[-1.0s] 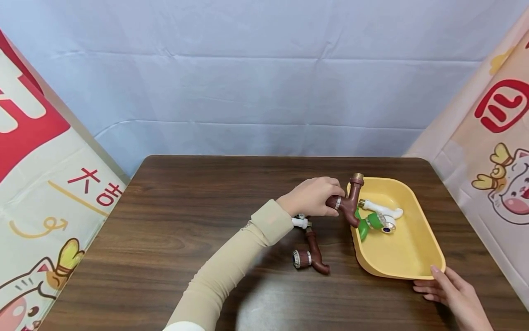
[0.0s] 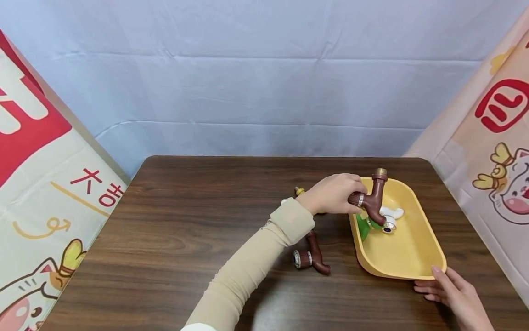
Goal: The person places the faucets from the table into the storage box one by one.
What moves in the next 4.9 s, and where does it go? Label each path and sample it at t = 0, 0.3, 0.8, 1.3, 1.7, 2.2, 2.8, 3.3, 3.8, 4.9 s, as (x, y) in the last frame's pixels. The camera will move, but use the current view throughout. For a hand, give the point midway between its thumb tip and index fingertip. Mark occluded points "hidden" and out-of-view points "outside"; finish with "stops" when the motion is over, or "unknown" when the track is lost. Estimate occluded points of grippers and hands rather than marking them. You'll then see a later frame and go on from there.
brown faucet: (370, 202) (376, 204) (386, 209) (392, 220) (398, 224) (404, 230) (410, 237) (421, 244) (419, 246) (401, 255)
left hand: (370, 204) (375, 206) (382, 212) (387, 224) (392, 228) (396, 231) (405, 238) (416, 246) (414, 250) (423, 246)

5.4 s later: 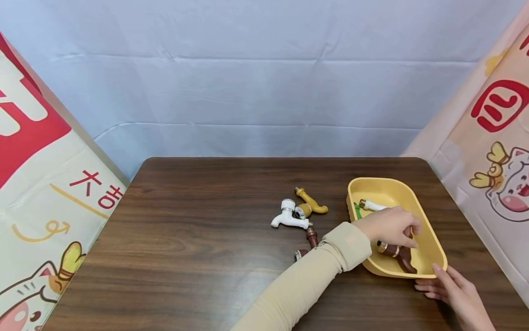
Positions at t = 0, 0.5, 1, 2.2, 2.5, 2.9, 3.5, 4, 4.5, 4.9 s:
left hand: (422, 242) (416, 239) (409, 236) (387, 236) (382, 236) (373, 237) (361, 235) (349, 233) (338, 234) (329, 239)

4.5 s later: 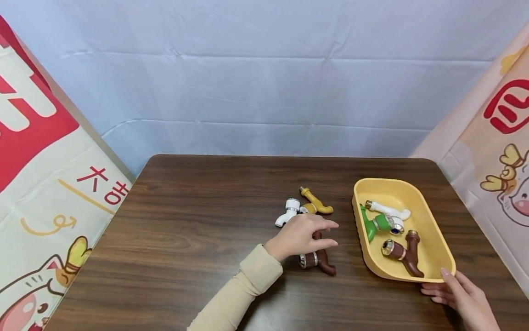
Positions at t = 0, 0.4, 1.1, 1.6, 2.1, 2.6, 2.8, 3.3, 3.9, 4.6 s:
brown faucet: (320, 258) (320, 258) (320, 258) (320, 256) (321, 259) (320, 260) (320, 260) (320, 259) (323, 258) (331, 254)
left hand: (343, 236) (334, 241) (326, 253) (323, 259) (322, 264) (321, 265) (320, 264) (319, 261) (322, 260) (327, 254)

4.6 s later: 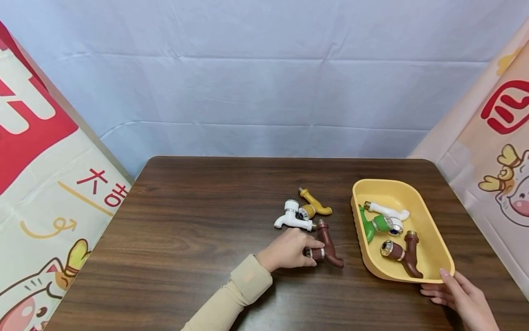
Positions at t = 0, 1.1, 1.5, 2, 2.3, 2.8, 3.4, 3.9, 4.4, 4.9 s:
brown faucet: (327, 252) (335, 241) (340, 236) (345, 231) (348, 226) (355, 216) (366, 213) (377, 212) (381, 209) (387, 209)
left hand: (326, 254) (334, 244) (338, 239) (342, 233) (345, 229) (353, 219) (364, 215) (375, 215) (380, 212) (387, 212)

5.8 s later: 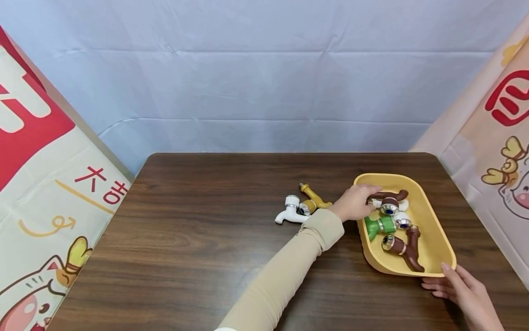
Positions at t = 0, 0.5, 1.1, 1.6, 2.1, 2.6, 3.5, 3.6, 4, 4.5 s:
left hand: (385, 197) (384, 201) (381, 207) (377, 209) (367, 212) (358, 216) (324, 212) (322, 212) (314, 212) (305, 211)

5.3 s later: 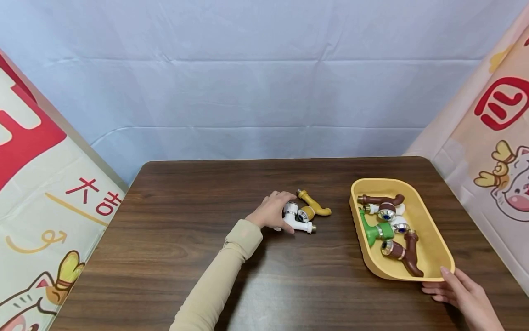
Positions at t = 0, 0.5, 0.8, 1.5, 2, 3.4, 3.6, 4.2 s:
white faucet: (290, 220) (290, 220) (290, 220) (291, 222) (291, 225) (306, 220) (308, 218) (319, 215)
left hand: (301, 214) (299, 216) (299, 215) (298, 216) (298, 218) (309, 209) (311, 207) (319, 204)

